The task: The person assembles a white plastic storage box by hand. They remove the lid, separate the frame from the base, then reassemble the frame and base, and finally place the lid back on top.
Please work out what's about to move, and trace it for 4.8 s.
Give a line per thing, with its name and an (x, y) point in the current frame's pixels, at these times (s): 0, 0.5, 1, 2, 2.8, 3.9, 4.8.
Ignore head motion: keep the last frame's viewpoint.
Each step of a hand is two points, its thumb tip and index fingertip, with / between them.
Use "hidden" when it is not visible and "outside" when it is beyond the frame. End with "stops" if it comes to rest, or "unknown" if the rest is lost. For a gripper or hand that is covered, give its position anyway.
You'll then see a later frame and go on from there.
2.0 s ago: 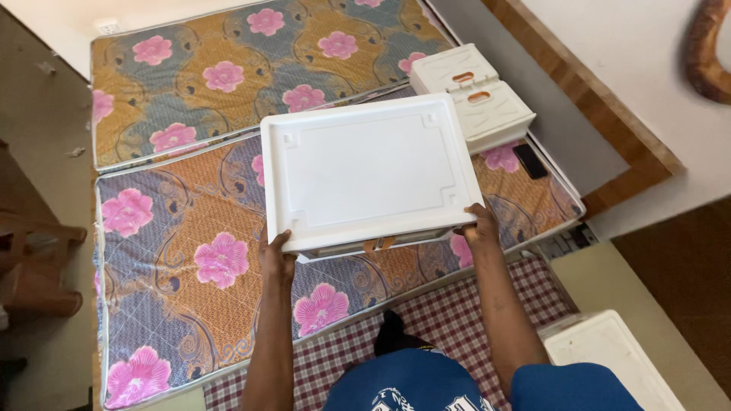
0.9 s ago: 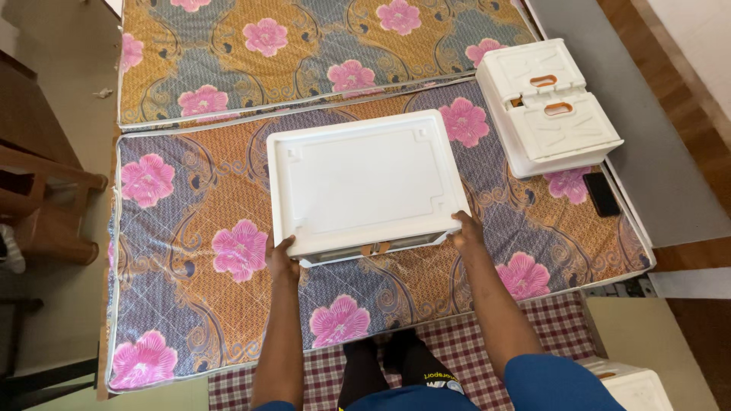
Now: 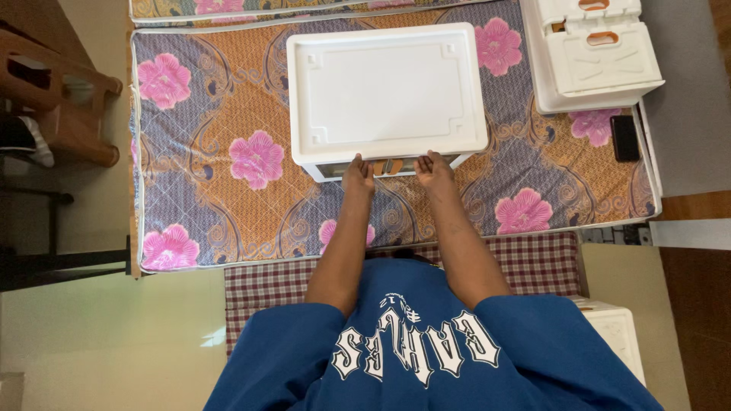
left hand: (357, 150)/(360, 149) (357, 148)/(360, 154) (354, 147)/(355, 151) (302, 147)/(290, 141) (312, 151)/(288, 139) (315, 154)/(289, 143) (315, 153)/(310, 143)
right hand: (428, 151)/(427, 154) (431, 147)/(429, 152) (434, 144)/(433, 150) (485, 129)/(489, 126) (484, 131)/(489, 128) (486, 129)/(489, 128) (480, 138)/(484, 120)

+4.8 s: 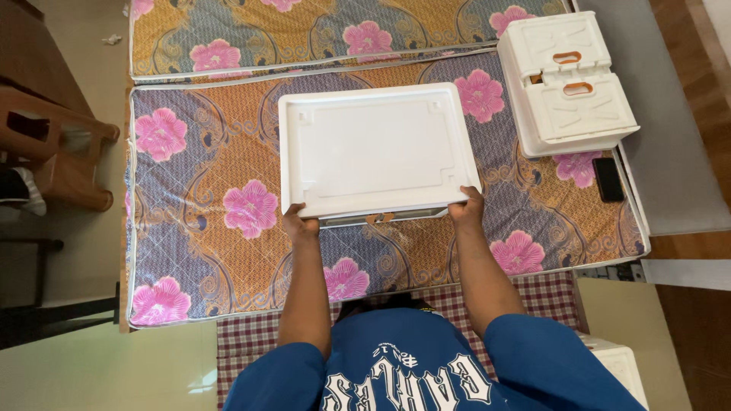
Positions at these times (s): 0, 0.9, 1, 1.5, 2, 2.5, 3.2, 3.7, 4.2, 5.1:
white plastic lid: (377, 150) (376, 148) (375, 149) (375, 147) (386, 147) (423, 149) (534, 197) (621, 236) (650, 182) (701, 77)
left hand: (304, 202)/(300, 192) (302, 202)/(299, 193) (302, 203)/(298, 190) (298, 205)/(294, 190) (284, 193)/(285, 179) (351, 198)/(348, 167) (502, 294)/(487, 250) (543, 313)/(543, 272) (573, 252)/(566, 211) (597, 189)/(590, 154)
right hand: (462, 185)/(466, 168) (460, 188)/(463, 171) (460, 189)/(463, 169) (473, 184)/(472, 171) (490, 206)/(484, 185) (498, 262)/(499, 243) (564, 324)/(571, 297) (673, 349)/(663, 320) (681, 287)/(677, 267) (724, 195)/(720, 179)

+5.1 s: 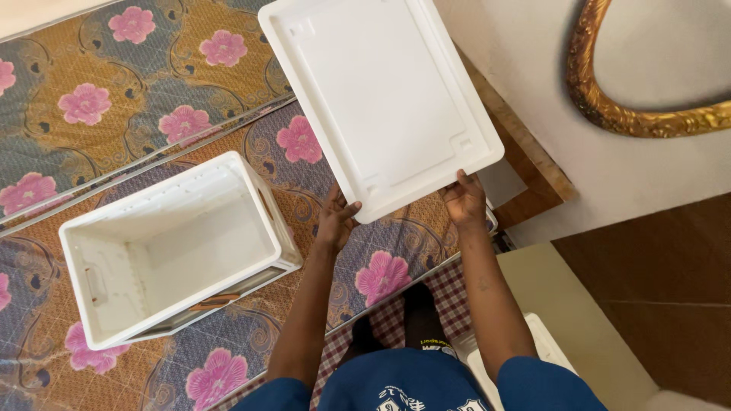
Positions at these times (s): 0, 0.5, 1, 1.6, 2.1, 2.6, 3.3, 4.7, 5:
white plastic lid: (380, 91) (384, 77) (380, 81) (374, 103) (371, 106) (370, 106) (375, 93) stops
left hand: (359, 204)/(348, 175) (365, 166)/(352, 155) (370, 170)/(357, 162) (361, 177)/(350, 169) (362, 181)/(351, 174) (353, 181)/(349, 179) (344, 159)/(340, 152) (227, 260)/(247, 218) (183, 330)/(206, 277)
right hand: (460, 173)/(459, 160) (454, 139)/(452, 129) (435, 132)/(436, 126) (422, 139)/(421, 134) (420, 140)/(417, 137) (423, 138)/(424, 138) (430, 133)/(430, 129) (468, 177)/(457, 153) (450, 206)/(429, 178)

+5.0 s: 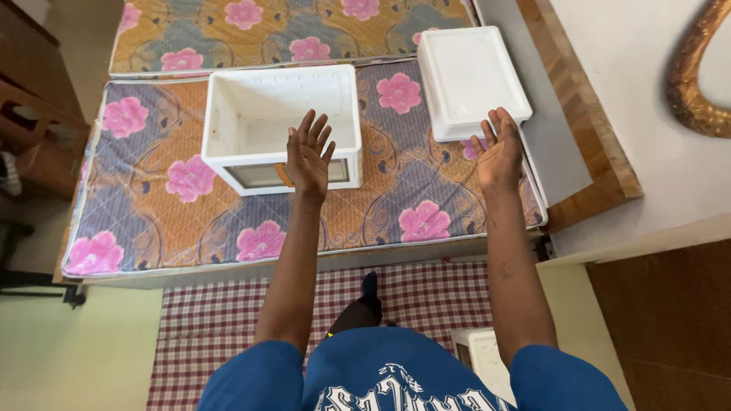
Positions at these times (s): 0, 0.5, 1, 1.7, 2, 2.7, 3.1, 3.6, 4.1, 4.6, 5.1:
white rectangular plastic rim frame: (282, 114) (282, 114) (282, 114) (282, 114) (282, 114) (282, 114) (282, 114) (282, 114) (282, 114) (282, 114) (271, 93)
left hand: (291, 130)/(312, 112) (217, 132)/(242, 113) (153, 132)/(185, 116) (163, 131)/(188, 121) (179, 118)/(200, 109) (190, 124)/(203, 121) (210, 140)/(213, 138) (220, 142)/(203, 144) stops
right hand: (511, 121)/(500, 108) (432, 115)/(428, 104) (349, 126)/(358, 114) (339, 116)/(348, 107) (346, 100)/(351, 94) (351, 103)/(361, 95) (344, 130)/(352, 117) (350, 129)/(359, 119) (352, 130)/(356, 125) stops

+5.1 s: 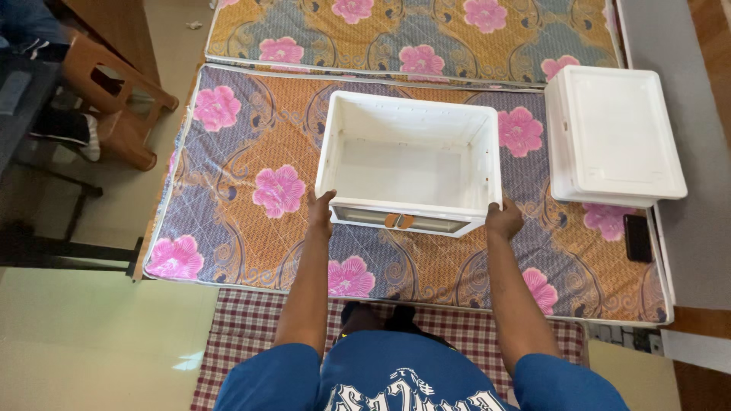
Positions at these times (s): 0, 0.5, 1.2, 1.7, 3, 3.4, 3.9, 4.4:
left hand: (335, 191)/(312, 188) (335, 193)/(313, 193) (346, 203)/(320, 207) (344, 206)/(319, 208) (352, 205)/(354, 212) (355, 204)/(356, 210) (352, 204)/(354, 214) (343, 200)/(344, 210)
right hand: (493, 204)/(497, 200) (494, 204)/(501, 199) (492, 216)/(499, 206) (486, 210)/(488, 209) (429, 207)/(427, 204) (434, 208)/(432, 206) (431, 212)/(430, 211) (431, 215)/(429, 214)

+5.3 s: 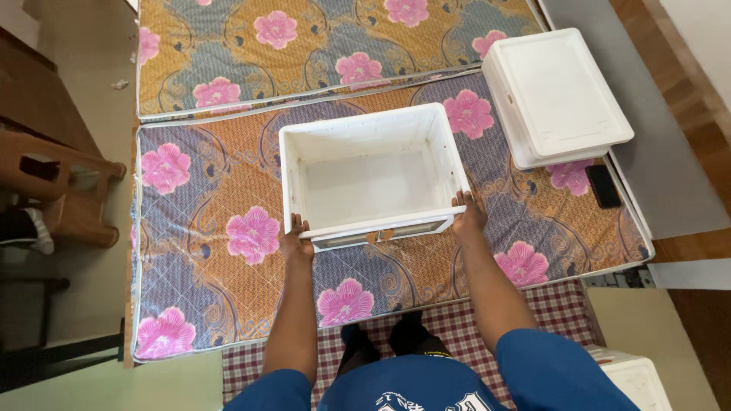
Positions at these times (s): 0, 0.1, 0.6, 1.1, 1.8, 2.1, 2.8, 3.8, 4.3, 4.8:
white rectangular plastic rim frame: (372, 170) (370, 170) (372, 173) (370, 172) (369, 173) (369, 173) (369, 170) (368, 170) (379, 167) (411, 168)
left hand: (300, 224)/(283, 212) (300, 227)/(283, 214) (302, 230)/(285, 215) (302, 230)/(285, 214) (297, 234)/(280, 218) (299, 235)/(281, 218) (299, 238)/(280, 223) (301, 235)/(282, 220) (277, 225)/(279, 212) (279, 213)/(291, 198)
right hand: (466, 188)/(470, 183) (466, 189)/(469, 184) (462, 189)/(468, 186) (463, 188)/(463, 185) (455, 193)/(462, 180) (455, 204)/(462, 181) (454, 204)/(465, 181) (465, 191)/(466, 183) (481, 202)/(480, 194) (519, 244)/(519, 232)

